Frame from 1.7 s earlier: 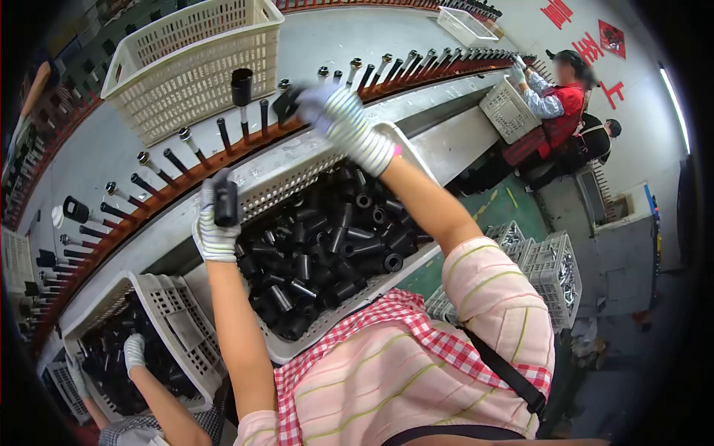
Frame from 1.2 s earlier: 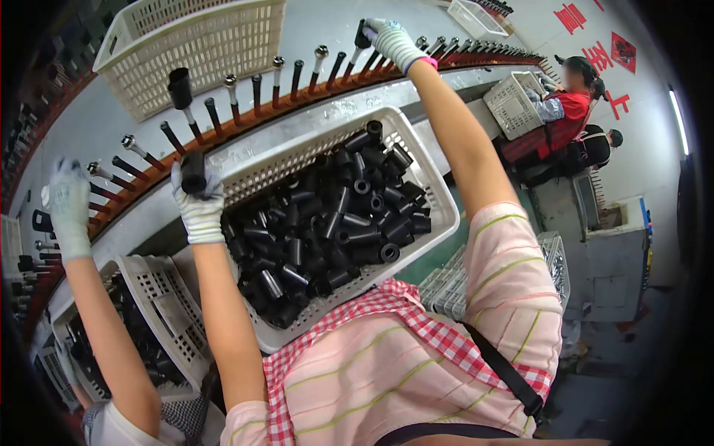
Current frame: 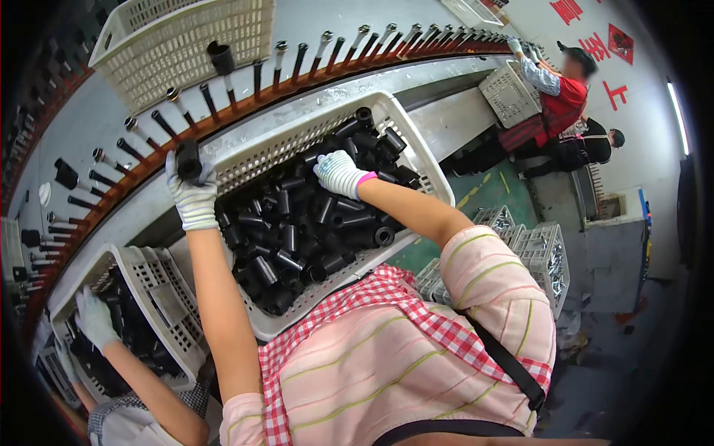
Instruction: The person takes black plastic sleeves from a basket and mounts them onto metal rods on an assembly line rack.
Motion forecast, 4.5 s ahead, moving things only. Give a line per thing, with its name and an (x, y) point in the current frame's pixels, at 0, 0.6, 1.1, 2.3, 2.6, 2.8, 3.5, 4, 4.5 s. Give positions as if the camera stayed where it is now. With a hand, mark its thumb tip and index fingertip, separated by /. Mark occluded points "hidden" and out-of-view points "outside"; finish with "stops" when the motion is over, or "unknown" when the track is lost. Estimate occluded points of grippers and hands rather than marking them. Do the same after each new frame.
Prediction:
black plastic sleeve: (189, 159) (183, 162) (185, 161) (185, 163) (188, 163) (187, 161) (250, 186) (233, 177) (214, 166)
black plastic sleeve: hidden (338, 26) (289, 38) (113, 124) (113, 124) (113, 124) (113, 124) (113, 124) hidden
black plastic sleeve: hidden hidden hidden (327, 69) (320, 18) (298, 24) (217, 59) stops
black plastic sleeve: hidden hidden hidden hidden hidden hidden hidden (276, 167) (309, 29)
left hand: (169, 152)/(184, 148) (164, 156)/(175, 149) (166, 153)/(179, 152) (163, 157)/(176, 153) (166, 155)/(177, 152) (166, 155)/(179, 152) (261, 182)/(256, 181) (261, 189)/(256, 185) (193, 142)/(204, 148)
right hand: (324, 177)/(325, 172) (349, 34)/(354, 31) (305, 25)/(307, 24) (317, 68)/(326, 52) (311, 23)/(321, 13) (288, 27)/(297, 23) (272, 200)/(273, 189) (286, 167)/(271, 164) (311, 28)/(304, 14)

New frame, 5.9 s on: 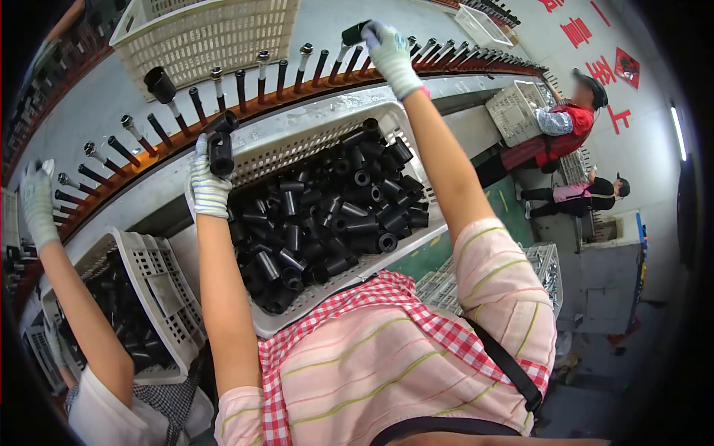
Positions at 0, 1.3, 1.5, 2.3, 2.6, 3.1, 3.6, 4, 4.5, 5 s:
black plastic sleeve: (355, 33) (206, 64) (206, 64) (206, 64) (206, 64) hidden hidden hidden hidden hidden
black plastic sleeve: hidden hidden (334, 159) (29, 195) stops
black plastic sleeve: hidden hidden hidden hidden hidden hidden (334, 29) (297, 40) (230, 54) (230, 54)
right hand: (364, 33)/(365, 31) (351, 189)/(340, 169) (337, 171)/(325, 155) (316, 68)/(315, 52) (343, 148)/(347, 139) (330, 156)/(322, 145) (334, 37)/(326, 18) (299, 53)/(294, 27) (360, 143)/(368, 139) (372, 75)/(371, 57)

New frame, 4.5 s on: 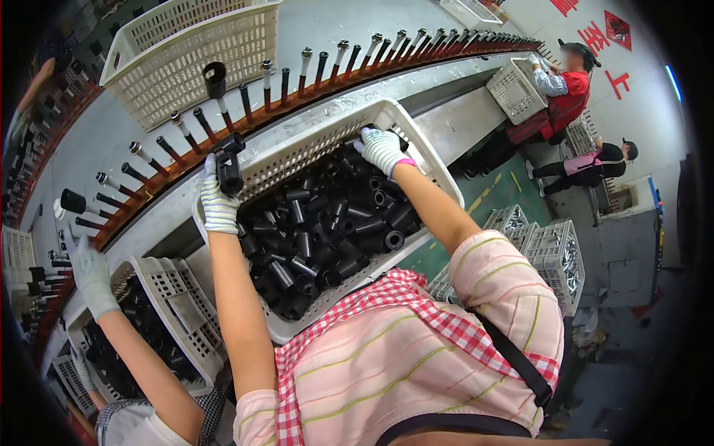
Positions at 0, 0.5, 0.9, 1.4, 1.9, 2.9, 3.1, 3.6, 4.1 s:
black plastic sleeve: (229, 174) (228, 175) (225, 177) (225, 175) (236, 183) (366, 185) (270, 236) (271, 150) (274, 111)
black plastic sleeve: (229, 146) (228, 146) (223, 149) (225, 146) (230, 154) (474, 159) (389, 187) (309, 105) (271, 70)
black plastic sleeve: hidden (346, 85) (296, 48) (33, 268) (33, 268) (33, 268) (33, 268) (33, 268) hidden
black plastic sleeve: hidden hidden hidden hidden (367, 152) (129, 129) stops
left hand: (211, 156)/(218, 156) (206, 156)/(216, 155) (205, 161)/(211, 162) (205, 159)/(211, 159) (214, 160)/(226, 160) (332, 159)/(313, 145) (366, 208)/(350, 197) (360, 272)/(354, 277) (281, 74)/(270, 67)
right hand: (358, 144)/(366, 139) (356, 78)/(352, 59) (297, 40)/(288, 30) (345, 158)/(344, 150) (364, 140)/(364, 133) (239, 76)/(241, 63) (308, 160)/(306, 155) (364, 155)/(363, 143) (370, 156)/(372, 153)

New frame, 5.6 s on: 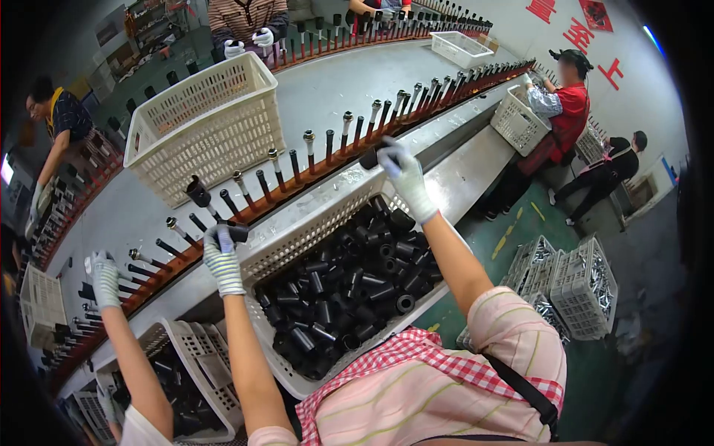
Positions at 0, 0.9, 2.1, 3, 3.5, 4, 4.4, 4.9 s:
black plastic sleeve: (234, 233) (249, 240) (247, 240) (247, 240) (248, 231) (273, 130) (255, 149) (199, 180)
black plastic sleeve: (373, 156) (262, 150) (262, 150) (262, 150) (262, 150) hidden hidden hidden
black plastic sleeve: hidden hidden (350, 154) (224, 170) stops
black plastic sleeve: hidden hidden hidden hidden hidden hidden (362, 129) (356, 101)
left hand: (221, 226)/(222, 227) (241, 230)/(235, 234) (244, 232)/(237, 235) (245, 233)/(239, 235) (240, 231)/(234, 228) (279, 134)/(277, 123) (262, 155)/(262, 150) (206, 181)/(202, 176)
right hand: (383, 159)/(382, 157) (306, 221)/(304, 214) (340, 163)/(345, 151) (309, 254)/(309, 246) (358, 246)/(354, 240) (356, 255)/(353, 249) (372, 133)/(369, 128) (353, 99)/(353, 96)

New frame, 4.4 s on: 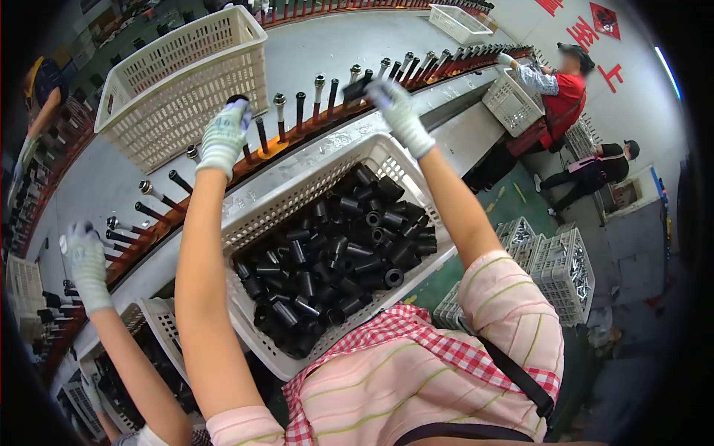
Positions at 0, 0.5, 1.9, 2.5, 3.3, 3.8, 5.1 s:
black plastic sleeve: (238, 106) (173, 142) (77, 242) (77, 242) hidden hidden hidden
black plastic sleeve: (357, 89) (351, 60) (216, 120) (216, 120) (216, 120) (216, 120) hidden
black plastic sleeve: hidden hidden hidden (350, 141) (264, 105) stops
pair of black plastic sleeves: hidden hidden hidden (243, 199) (220, 197) stops
left hand: (246, 112)/(245, 107) (181, 142)/(176, 137) (319, 235)/(314, 227) (229, 192)/(234, 193) (204, 197)/(209, 202) stops
right hand: (370, 94)/(367, 89) (350, 57)/(350, 54) (335, 237)/(326, 219) (342, 148)/(348, 137) (286, 186)/(280, 167) (334, 213)/(331, 201) (261, 153)/(255, 131)

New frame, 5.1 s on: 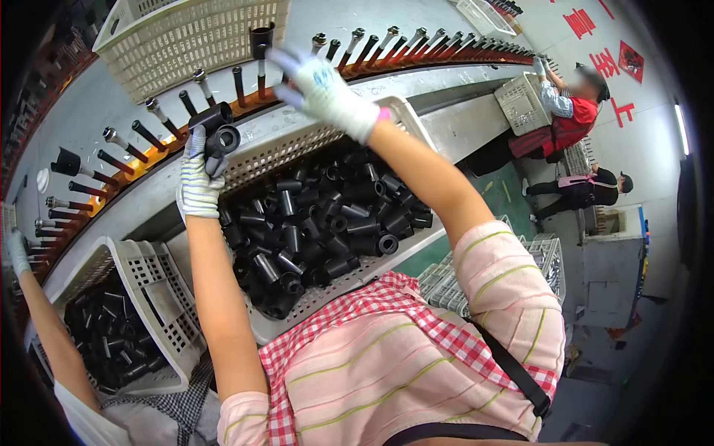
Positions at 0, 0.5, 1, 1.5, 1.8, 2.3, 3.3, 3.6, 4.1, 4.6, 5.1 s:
black plastic sleeve: hidden hidden (345, 22) (283, 36) (240, 47) (240, 47) (240, 47) (240, 47) (240, 47) (240, 47) hidden
black plastic sleeve: hidden hidden hidden hidden hidden (349, 68) (275, 35) stops
black plastic sleeve: hidden hidden hidden hidden hidden hidden hidden (326, 156) (370, 21) (318, 25) (318, 25)
right hand: (277, 86)/(275, 61) (345, 170)/(341, 162) (348, 15)/(350, 12) (289, 45)/(284, 31) (312, 188)/(305, 179) (359, 64)/(357, 59) (326, 187)/(329, 185) (332, 153)/(326, 147) (374, 17)/(370, 3) (328, 96)/(321, 85) (367, 144)/(371, 142)

